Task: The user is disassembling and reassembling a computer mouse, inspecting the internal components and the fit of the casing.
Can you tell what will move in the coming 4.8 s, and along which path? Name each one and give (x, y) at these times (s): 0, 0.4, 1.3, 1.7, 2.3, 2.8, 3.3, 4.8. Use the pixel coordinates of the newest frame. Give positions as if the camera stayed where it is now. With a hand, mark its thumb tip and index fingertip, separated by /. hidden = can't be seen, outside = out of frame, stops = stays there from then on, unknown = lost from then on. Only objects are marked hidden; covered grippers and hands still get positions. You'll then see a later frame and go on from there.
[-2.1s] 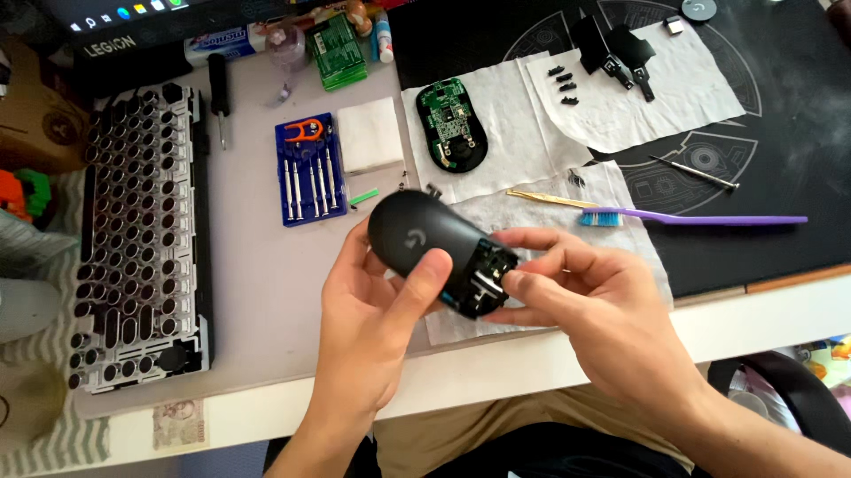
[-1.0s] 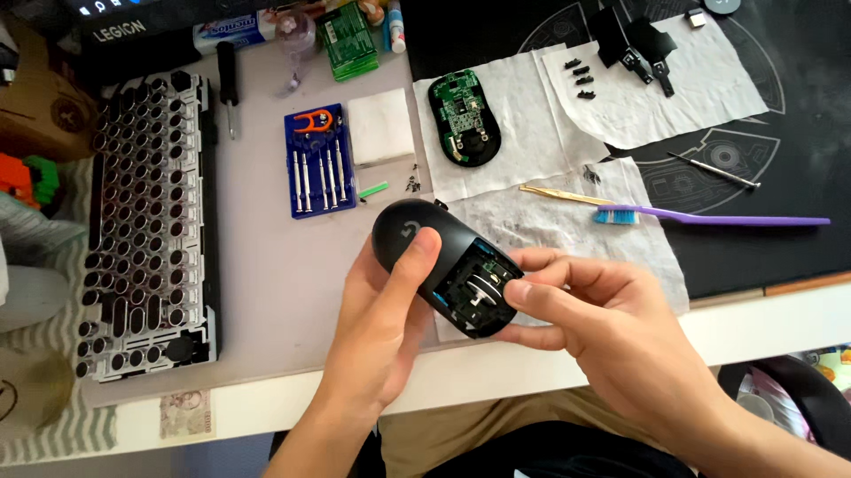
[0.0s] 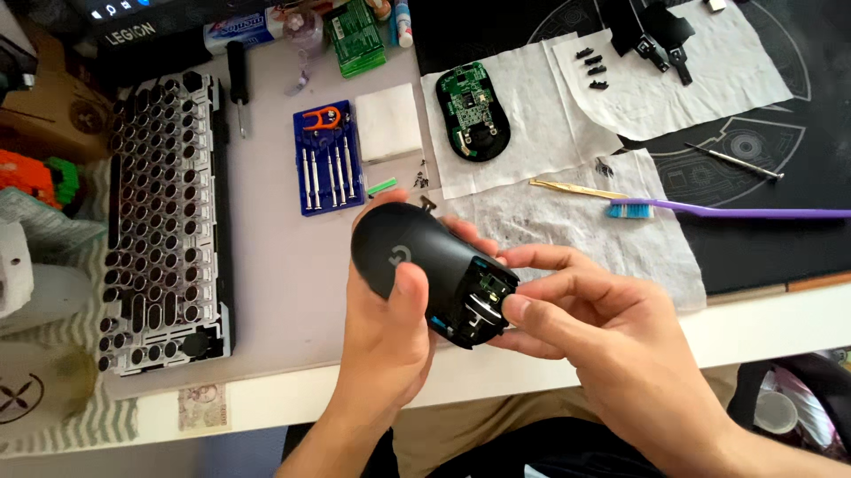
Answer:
black mouse top shell: (428, 268) (421, 263) (463, 261) (465, 266) (439, 259) (458, 263) (461, 262) (535, 194)
mouse inner frame with blue brackets: (480, 304) (470, 302) (480, 285) (484, 290) (489, 290) (493, 290) (495, 293) (540, 217)
left hand: (410, 269)/(412, 199) (403, 252)/(438, 225) (414, 216)/(455, 228) (417, 218)/(448, 240) (396, 229)/(434, 233) (398, 221)/(445, 246) (396, 223)/(449, 239) (478, 283)/(451, 231)
right hand: (515, 305)/(507, 315) (507, 302)/(508, 324) (523, 309)/(536, 288) (521, 334)/(544, 295) (532, 328)/(535, 305) (536, 332)/(543, 312) (537, 339)/(547, 315) (607, 195)/(575, 204)

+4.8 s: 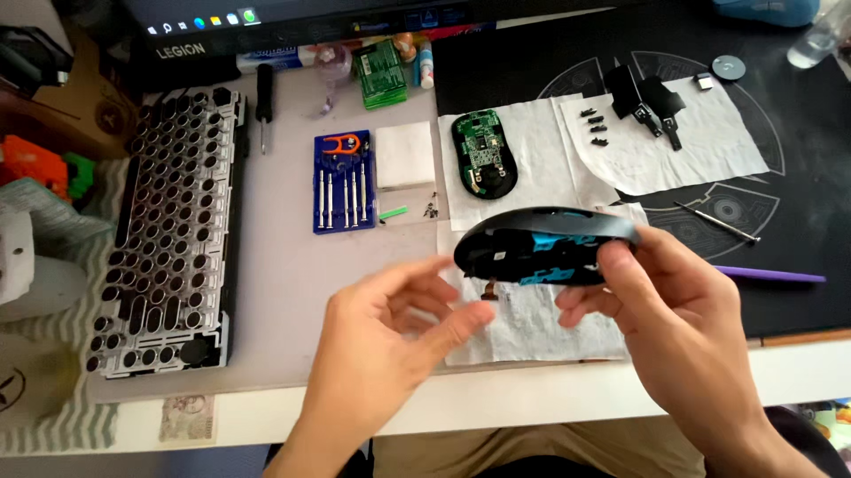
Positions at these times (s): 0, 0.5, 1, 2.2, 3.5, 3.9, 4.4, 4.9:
black mouse top shell: (543, 236) (503, 298) (498, 304) (500, 316) (477, 281) (471, 291) (471, 304) (471, 318)
mouse inner frame with blue brackets: (545, 258) (519, 302) (514, 314) (524, 342) (488, 284) (482, 296) (484, 312) (490, 325)
left hand: (487, 315)/(461, 263) (455, 315)/(500, 248) (439, 363)/(490, 254) (504, 420)/(504, 270) (398, 275)/(455, 238) (432, 265)/(475, 250) (468, 304)/(482, 263) (474, 326)/(496, 265)
right hand: (610, 244)/(578, 249) (576, 277)/(547, 301) (571, 293)/(544, 287) (547, 296)/(505, 275) (581, 270)/(530, 296) (557, 301)/(527, 281) (554, 304)/(538, 284) (554, 304)/(536, 295)

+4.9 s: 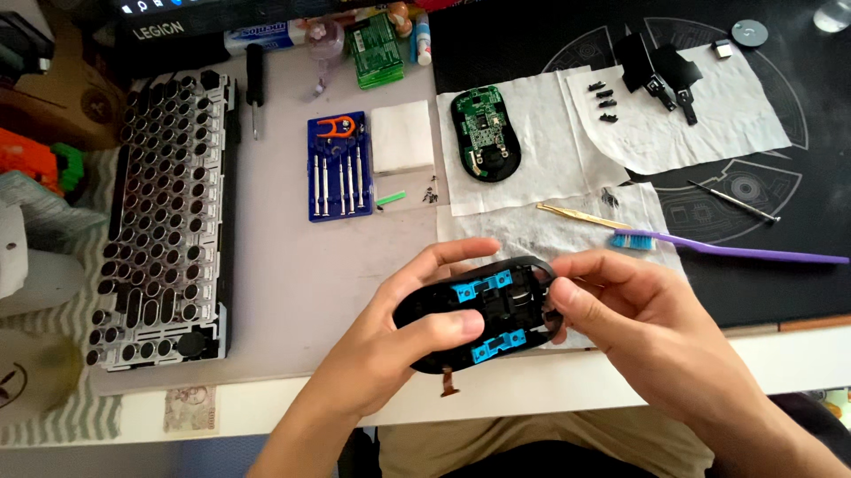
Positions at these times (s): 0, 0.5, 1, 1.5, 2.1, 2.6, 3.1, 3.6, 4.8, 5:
black mouse top shell: (472, 308) (476, 310) (492, 302) (493, 320) (493, 328) (500, 321) (526, 318) (505, 316) (492, 318) (487, 304)
mouse inner frame with blue brackets: (492, 315) (495, 321) (501, 312) (493, 327) (495, 335) (500, 328) (523, 327) (521, 346) (509, 333) (501, 316)
left hand: (473, 319)/(498, 252) (481, 342)/(498, 259) (446, 271)/(507, 252) (405, 281)/(508, 267) (392, 283)/(519, 273) (403, 261)/(502, 253) (450, 295)/(521, 259) (513, 348)/(502, 242) (539, 437)/(504, 228) (503, 333)/(492, 230)
right hand: (559, 291)/(540, 283) (565, 303)/(552, 281) (580, 287)/(571, 271) (598, 279)/(561, 266) (572, 306)/(533, 294) (581, 304)/(554, 289) (538, 334)/(528, 276) (537, 325)/(522, 295) (564, 302)/(532, 283) (555, 300)/(520, 284)

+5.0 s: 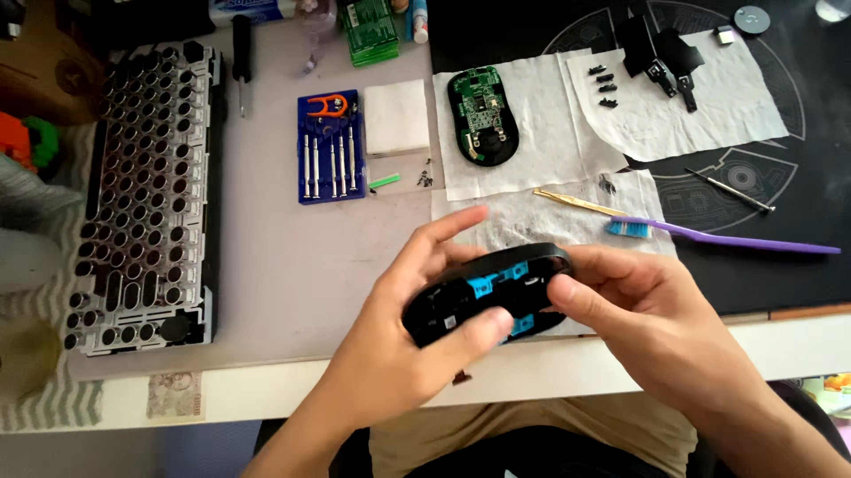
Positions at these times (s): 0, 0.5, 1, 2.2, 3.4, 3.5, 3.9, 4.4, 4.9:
black mouse top shell: (484, 289) (488, 289) (492, 265) (464, 258) (445, 261) (442, 259) (456, 267) (431, 223) (436, 230)
mouse inner frame with blue brackets: (497, 301) (504, 295) (509, 264) (496, 259) (497, 265) (494, 266) (501, 278) (499, 249) (565, 204)
left hand: (501, 318)/(490, 213) (518, 328)/(515, 234) (475, 265)/(488, 208) (497, 316)/(412, 190) (461, 317)/(419, 166) (456, 316)/(421, 163) (480, 331)/(432, 169) (425, 278)/(431, 157) (386, 227)/(443, 176)
right hand: (553, 286)/(517, 270) (545, 270)/(531, 264) (481, 353)/(507, 278) (531, 327)/(518, 321) (536, 319)/(525, 327) (542, 315)/(530, 323) (529, 330)/(521, 337) (586, 281)/(562, 289) (638, 277)/(643, 248)

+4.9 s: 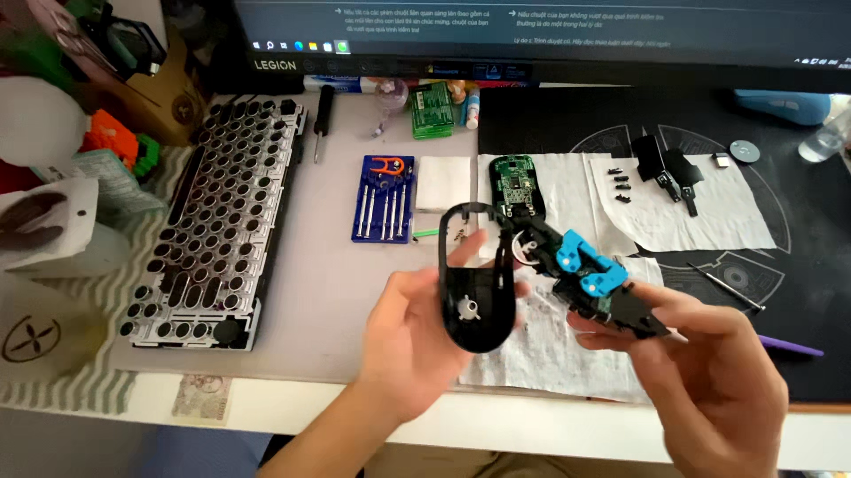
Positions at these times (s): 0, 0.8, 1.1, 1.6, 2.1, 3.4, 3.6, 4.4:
black mouse top shell: (476, 281) (515, 330) (522, 334) (520, 333) (532, 330) stops
mouse inner frame with blue brackets: (588, 276) (564, 341) (563, 344) (559, 342) (552, 344) (542, 347) (538, 348) (540, 338)
left hand: (437, 272)/(485, 239) (525, 384)/(519, 283) (535, 390)/(531, 291) (537, 389)/(533, 291) (535, 385)/(538, 293) (546, 379)/(539, 300) (546, 383)/(536, 302) (532, 373)/(530, 294)
right hand: (645, 345)/(650, 321) (594, 395)/(646, 378) (587, 393)/(618, 327) (581, 382)/(600, 322) (573, 383)/(584, 326) (561, 384)/(581, 335) (558, 389)/(578, 338) (564, 375)/(587, 320)

